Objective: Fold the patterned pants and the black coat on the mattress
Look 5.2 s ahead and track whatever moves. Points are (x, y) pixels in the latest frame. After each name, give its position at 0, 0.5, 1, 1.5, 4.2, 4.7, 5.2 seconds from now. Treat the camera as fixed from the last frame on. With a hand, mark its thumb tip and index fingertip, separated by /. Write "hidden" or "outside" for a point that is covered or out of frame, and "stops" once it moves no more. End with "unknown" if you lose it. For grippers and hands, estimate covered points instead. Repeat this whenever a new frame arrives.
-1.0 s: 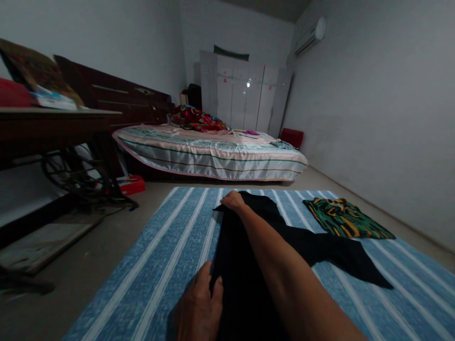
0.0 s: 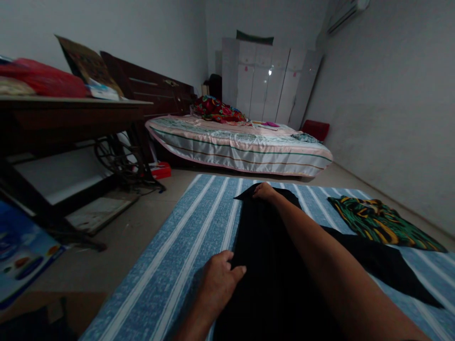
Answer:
left hand: (240, 267)/(235, 255) (243, 268)/(241, 262) (240, 269)/(233, 251) (242, 242)/(242, 237) (265, 205)/(258, 196) stops
right hand: (251, 191)/(253, 190) (246, 193)/(249, 193) (254, 187)/(256, 187) (326, 228)/(324, 222) unknown

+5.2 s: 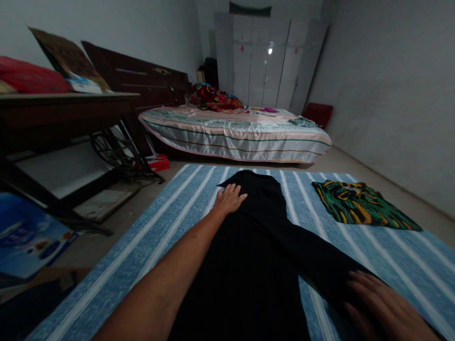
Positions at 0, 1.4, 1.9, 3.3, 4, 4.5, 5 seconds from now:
black coat: (250, 254) (253, 312) (249, 299) outside outside outside (242, 324)
left hand: (246, 195)/(241, 187) outside/(217, 298) outside/(204, 322) outside outside unknown
right hand: (354, 314)/(346, 289) (342, 308)/(334, 281) (380, 296)/(371, 294) outside (301, 301)/(306, 321) (298, 296)/(302, 308) (290, 260)/(294, 266)

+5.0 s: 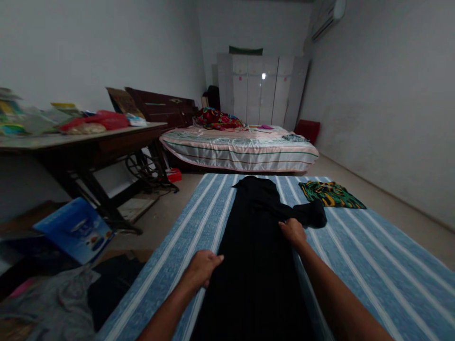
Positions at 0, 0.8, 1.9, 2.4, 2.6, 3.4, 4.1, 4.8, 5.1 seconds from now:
black coat: (255, 251) (254, 239) (258, 231) (258, 233) (258, 234) (250, 228) stops
left hand: (223, 255)/(218, 267) (232, 224)/(228, 226) (243, 208)/(241, 202) (244, 210)/(245, 203) (244, 210)/(244, 204) (238, 203)/(234, 204) (238, 202)/(236, 201) (240, 195)/(238, 196) (240, 195)/(238, 195)
right hand: (281, 223)/(284, 229) (283, 219)/(282, 223) (282, 216)/(283, 220) (282, 217)/(284, 219) (283, 217)/(286, 219) (263, 220)/(261, 223) (263, 219)/(262, 220) stops

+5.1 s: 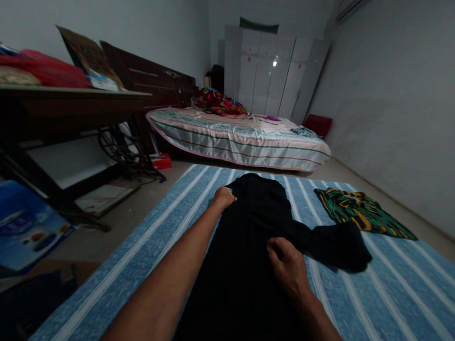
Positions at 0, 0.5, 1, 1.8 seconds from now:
black coat: (247, 254) (248, 254) (250, 257) (252, 270)
left hand: (235, 200)/(233, 199) (238, 197)/(235, 196) (242, 210)/(243, 205) (243, 230)/(241, 218)

